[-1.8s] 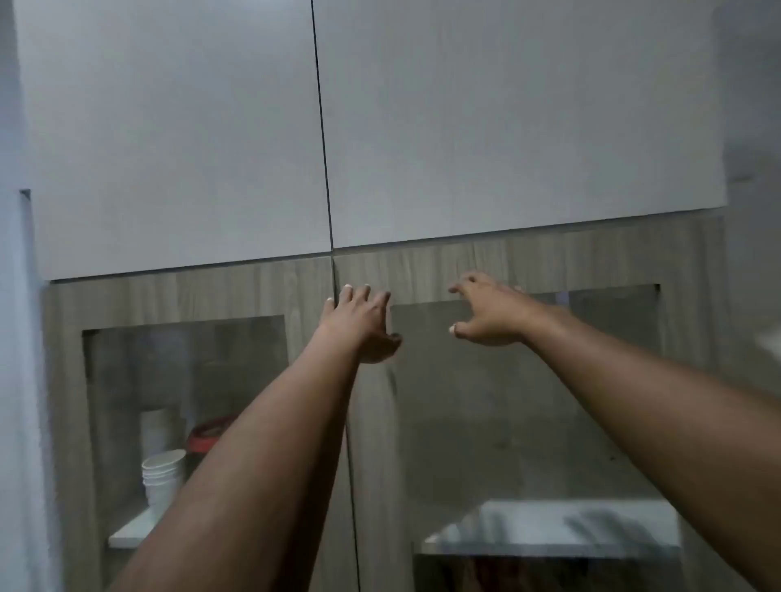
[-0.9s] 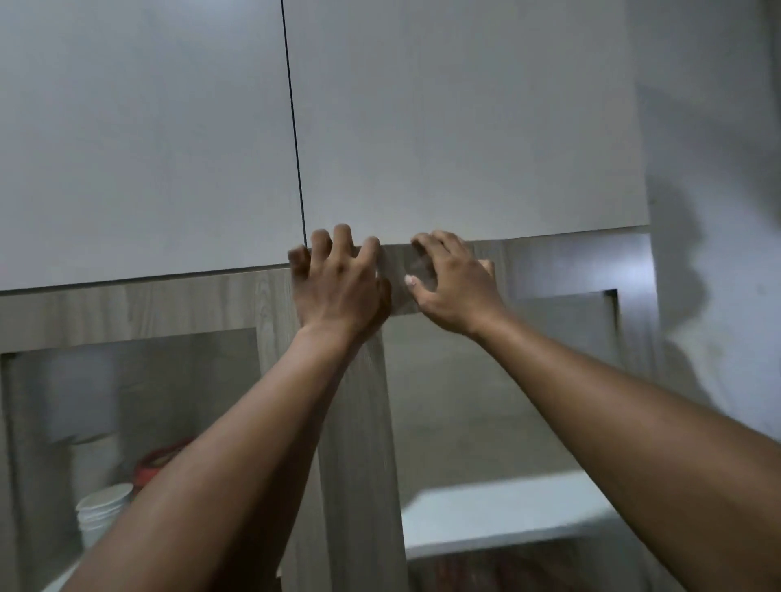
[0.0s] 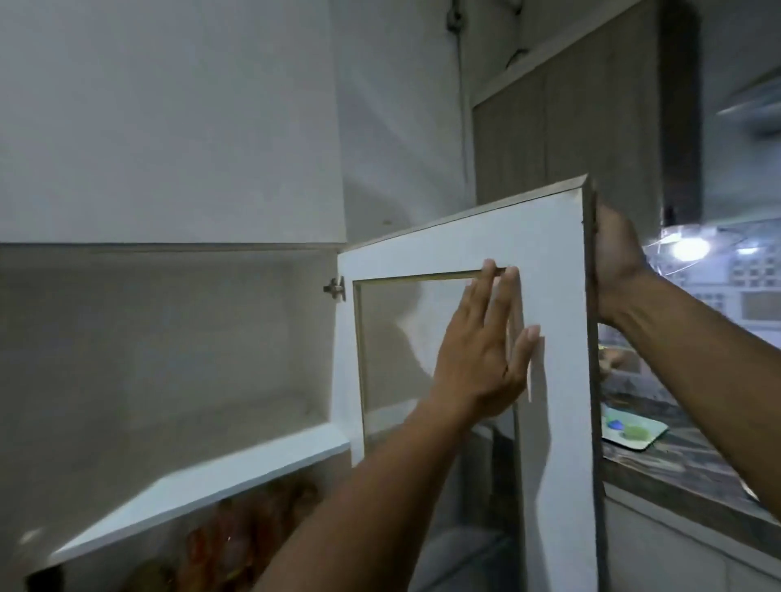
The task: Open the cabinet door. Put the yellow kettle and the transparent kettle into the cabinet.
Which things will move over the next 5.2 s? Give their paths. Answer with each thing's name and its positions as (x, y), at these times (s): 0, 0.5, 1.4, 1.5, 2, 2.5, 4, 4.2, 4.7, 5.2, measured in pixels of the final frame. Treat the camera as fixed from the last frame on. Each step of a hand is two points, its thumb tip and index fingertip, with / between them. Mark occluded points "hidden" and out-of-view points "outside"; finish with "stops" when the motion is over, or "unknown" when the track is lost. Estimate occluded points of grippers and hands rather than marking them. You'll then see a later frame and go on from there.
wood-framed glass cabinet door: (451, 421) (469, 398) (469, 447) stops
yellow plastic kettle: hidden hidden hidden hidden hidden hidden outside outside (121, 541) (268, 394)
transparent kettle with green lid: hidden hidden hidden hidden hidden hidden hidden outside outside (202, 423)
left hand: (534, 323)/(509, 267) (575, 325)/(562, 282) (469, 395)/(461, 343) (414, 412)/(406, 357) outside unknown
right hand: (590, 183)/(535, 225) (594, 292)/(622, 247) (543, 333)/(546, 283) (478, 352)/(480, 306) outside unknown

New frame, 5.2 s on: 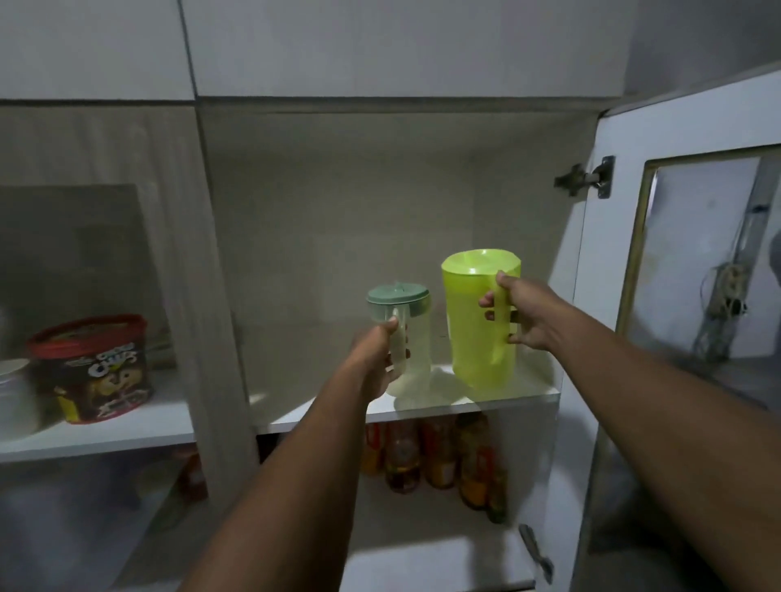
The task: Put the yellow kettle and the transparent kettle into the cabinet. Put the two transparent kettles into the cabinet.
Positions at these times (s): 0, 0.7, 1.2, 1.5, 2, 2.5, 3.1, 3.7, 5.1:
yellow plastic kettle: (482, 319) (459, 289) (461, 282) stops
transparent kettle with green lid: (402, 338) (418, 297) (425, 290) (424, 284) stops
transparent kettle with green lid: outside outside outside outside outside outside outside outside (435, 340)
transparent kettle with green lid: outside outside outside outside outside outside outside outside (378, 369)
left hand: (398, 322)/(411, 332) (422, 290)/(423, 298) (431, 283)/(428, 292) (427, 282)/(400, 291) (357, 326)/(322, 325) outside outside outside (374, 333)/(360, 354)
right hand: (496, 275)/(486, 298) (473, 258)/(465, 274) (472, 251)/(467, 271) (475, 263)/(479, 277) (383, 313)/(391, 318) outside outside outside (436, 309)/(441, 322)

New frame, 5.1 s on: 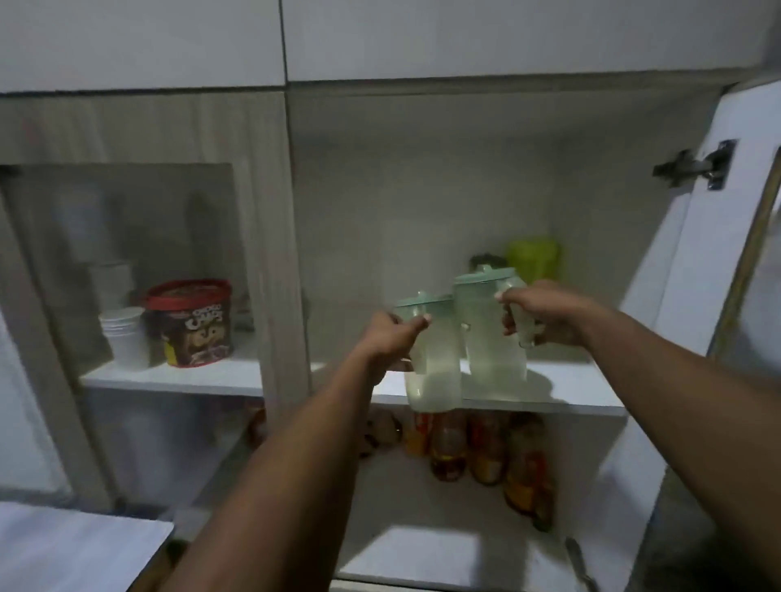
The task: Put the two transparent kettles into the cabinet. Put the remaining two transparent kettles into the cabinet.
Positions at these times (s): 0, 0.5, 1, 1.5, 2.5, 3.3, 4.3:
transparent kettle with green lid: (492, 332) (472, 300) (451, 283) stops
transparent kettle with green lid: (430, 353) (426, 306) (417, 281) stops
left hand: (429, 317)/(413, 337) (432, 296)/(420, 307) (425, 273)/(414, 283) (426, 272)/(400, 272) (13, 460)/(4, 469) unknown
right hand: (496, 300)/(501, 314) (476, 290)/(475, 295) (446, 274)/(453, 283) (449, 272)/(477, 266) (81, 430)/(92, 435) outside outside

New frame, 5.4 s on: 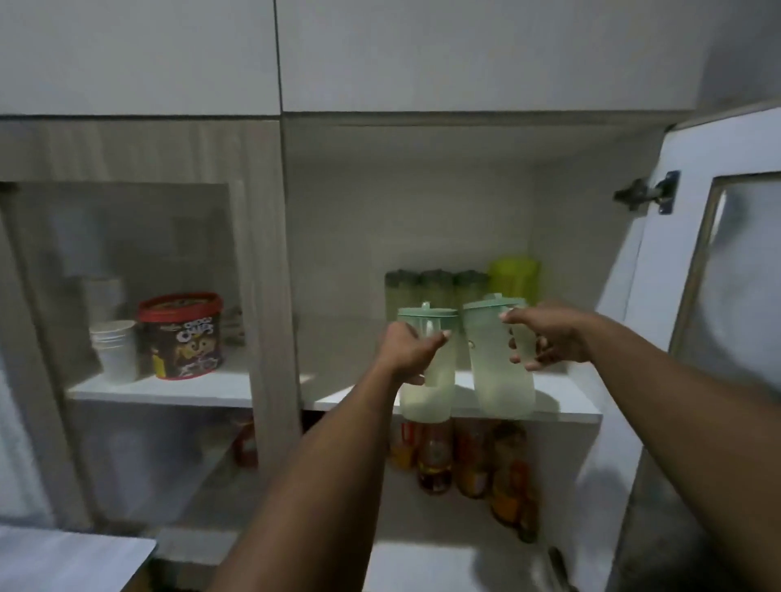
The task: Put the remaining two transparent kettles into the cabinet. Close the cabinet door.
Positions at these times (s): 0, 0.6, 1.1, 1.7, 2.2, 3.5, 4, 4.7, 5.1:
wood-framed glass cabinet door: (710, 378) (710, 378) (710, 378) (710, 378) (710, 378) (710, 378) outside (518, 424) (477, 392)
transparent kettle with green lid: (499, 356) (387, 320) (369, 301) (367, 300) (367, 300) (367, 300) (367, 300) hidden hidden
transparent kettle with green lid: (427, 364) (344, 319) (334, 302) (334, 300) (334, 300) (334, 300) (334, 300) hidden hidden
left hand: (450, 331)/(427, 351) (351, 305)/(340, 313) (337, 293)/(332, 299) (345, 293)/(323, 290) (412, 317)/(385, 300) unknown
right hand: (500, 318)/(506, 328) (387, 307)/(388, 313) (363, 288)/(370, 298) (366, 284)/(378, 290) (419, 303)/(426, 309) unknown

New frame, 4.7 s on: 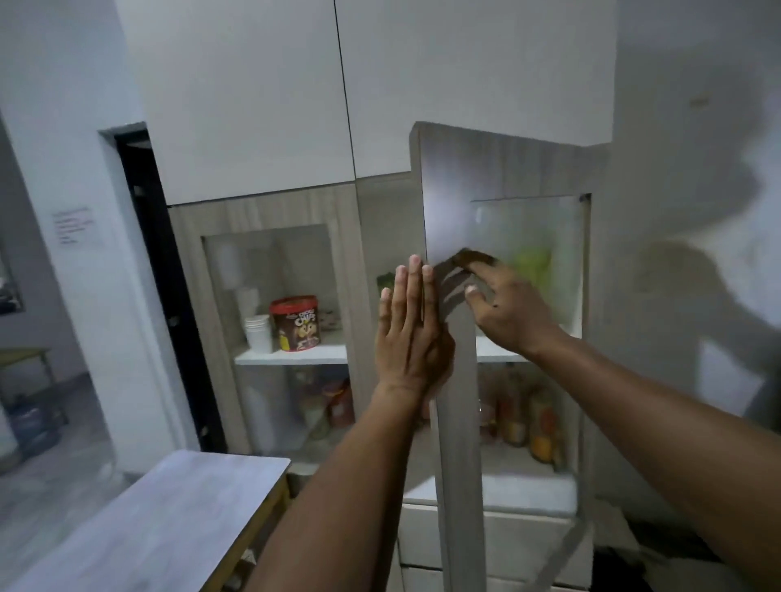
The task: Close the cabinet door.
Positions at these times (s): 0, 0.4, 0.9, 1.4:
wood-framed glass cabinet door: (515, 354) (502, 348) (515, 344) (517, 336)
left hand: (438, 330)/(424, 271) (371, 320)/(372, 275) (377, 318)/(376, 279) (383, 322)/(383, 285)
right hand: (469, 288)/(461, 262) (399, 310)/(397, 273) (395, 306)/(390, 273) (403, 305)/(394, 275)

